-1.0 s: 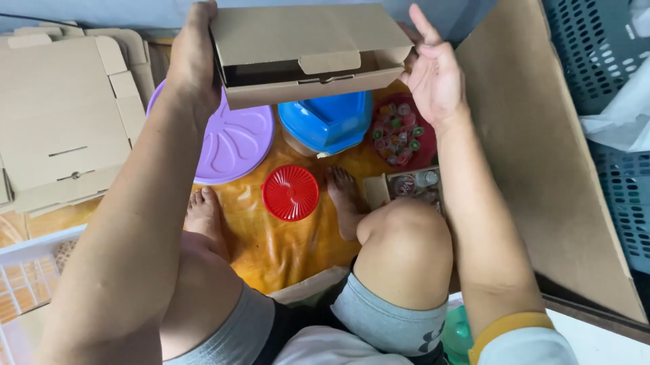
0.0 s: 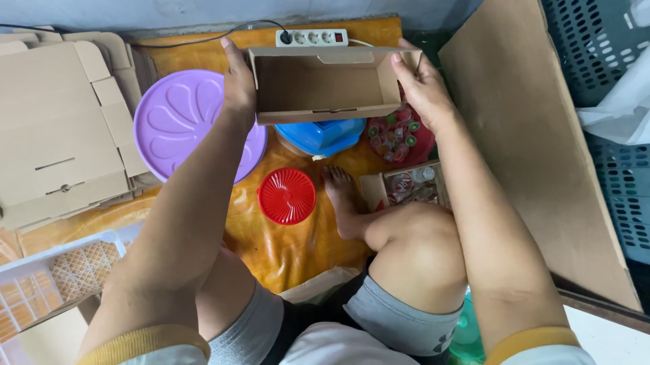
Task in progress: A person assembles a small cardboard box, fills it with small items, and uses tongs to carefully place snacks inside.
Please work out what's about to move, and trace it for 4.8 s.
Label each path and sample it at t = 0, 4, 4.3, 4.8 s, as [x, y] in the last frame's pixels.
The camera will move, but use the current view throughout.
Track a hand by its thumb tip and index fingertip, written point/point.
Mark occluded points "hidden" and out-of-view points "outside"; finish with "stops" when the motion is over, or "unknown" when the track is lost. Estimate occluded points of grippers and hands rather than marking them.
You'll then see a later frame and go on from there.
sealed Vit water cup: hidden [461, 216] [474, 164] [278, 152]
left hand: [224, 40]/[268, 61] [219, 206]/[211, 191] [388, 246]/[369, 150] [261, 168]/[242, 111]
right hand: [395, 57]/[398, 40] [465, 222]/[456, 220] [490, 184]/[469, 174] [325, 146]/[314, 132]

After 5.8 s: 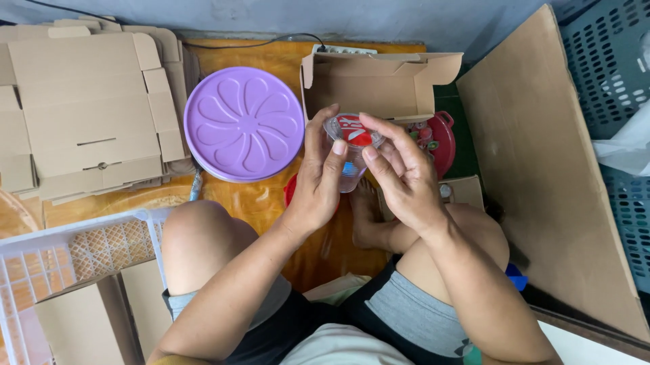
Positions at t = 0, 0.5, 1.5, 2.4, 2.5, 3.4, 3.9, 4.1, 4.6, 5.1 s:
sealed Vit water cup: [351, 147] [354, 143] [355, 158] [336, 161] [337, 161] [341, 149] [395, 148] [425, 134] [394, 94] [403, 103]
left hand: [337, 141]/[335, 102] [338, 139]/[340, 100] [342, 136]/[354, 122] [319, 139]/[329, 126] [320, 139]/[330, 124] [306, 132]/[310, 120] [364, 145]/[347, 135] [406, 136]/[392, 95] [388, 97]/[366, 78] [373, 85]/[363, 85]
right hand: [368, 149]/[363, 114] [380, 145]/[366, 115] [377, 137]/[366, 116] [349, 136]/[337, 120] [351, 134]/[338, 119] [343, 139]/[368, 93] [404, 173]/[403, 124] [435, 150]/[424, 107] [448, 110]/[451, 95] [427, 105]/[428, 96]

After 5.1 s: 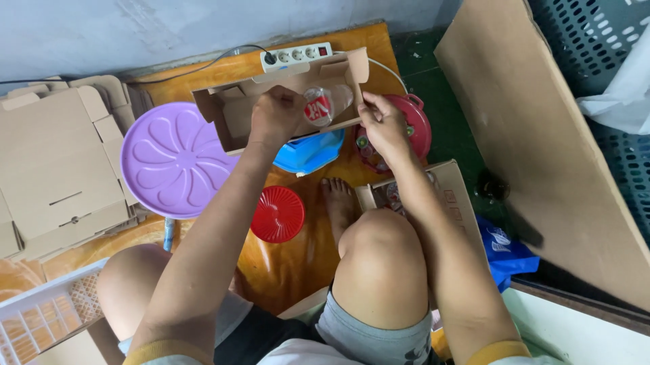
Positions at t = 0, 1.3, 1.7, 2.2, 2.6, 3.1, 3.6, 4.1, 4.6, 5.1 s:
left hand: [299, 96]/[293, 96] [320, 169]/[311, 137] [80, 213]/[102, 190] [121, 180]/[135, 190] [138, 187]/[148, 190] [151, 186]/[159, 188] [156, 185]/[163, 189] [159, 186]/[163, 191] [172, 185]/[177, 187] [186, 181]/[193, 184]
right hand: [362, 105]/[364, 93] [419, 124]/[414, 118] [404, 140]/[397, 135] [385, 150]/[389, 142] [383, 142]/[388, 142] [397, 133]/[394, 133] [380, 140]/[386, 148] [384, 129]/[390, 118] [385, 129]/[389, 127] [390, 125]/[393, 120]

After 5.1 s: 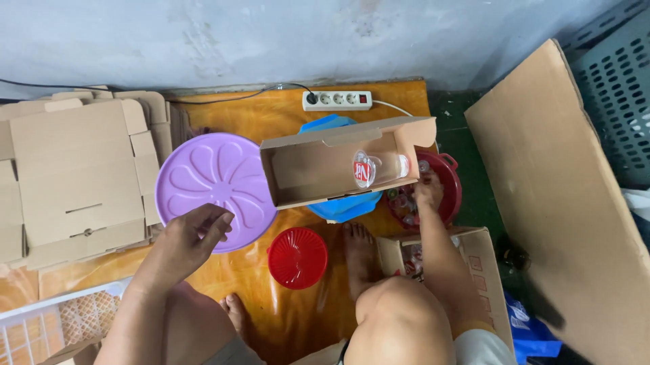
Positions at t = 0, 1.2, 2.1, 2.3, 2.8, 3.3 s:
pale purple jelly cup: hidden hidden [396, 160] [399, 148] [370, 137] [351, 142]
left hand: [227, 219]/[231, 222] [253, 139]/[265, 131] stops
right hand: [419, 179]/[422, 174] [376, 133]/[389, 128] [390, 129]/[392, 138] [395, 145]/[400, 130] [355, 140]/[377, 129] [376, 146]/[374, 139]

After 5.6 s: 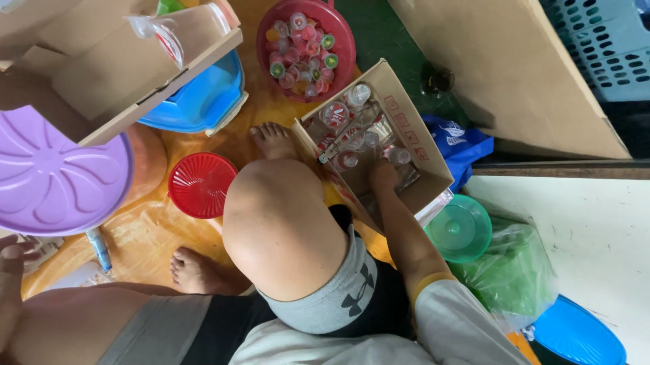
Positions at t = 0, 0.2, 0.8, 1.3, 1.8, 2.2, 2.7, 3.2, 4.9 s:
thin wrapped straw: hidden hidden hidden [222, 40] [209, 34] hidden hidden hidden hidden
left hand: [11, 246]/[24, 237] [8, 254]/[17, 241] [15, 266]/[21, 256] [57, 252]/[47, 222] [83, 235]/[89, 211] [92, 230]/[96, 209] [67, 233]/[84, 215] outside/[4, 324] [9, 311]/[6, 318]
right hand: [376, 169]/[383, 165] [367, 169]/[370, 170] [386, 172]/[380, 137] [259, 42]/[247, 35] [230, 32]/[224, 36] [234, 37]/[225, 35] outside [345, 163]/[318, 158] [315, 151]/[317, 135]

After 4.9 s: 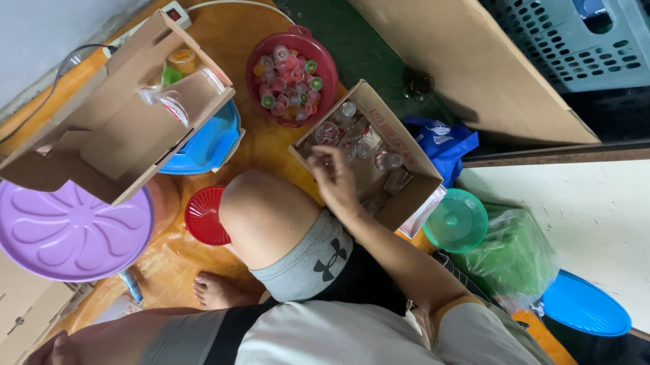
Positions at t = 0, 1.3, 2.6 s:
metal tongs: [350, 139] [381, 187] [362, 183]
left hand: [65, 339]/[63, 345] [69, 319]/[71, 319] [61, 330]/[62, 333]
right hand: [314, 167]/[314, 152] [369, 195]/[367, 208] [369, 165]/[378, 149]

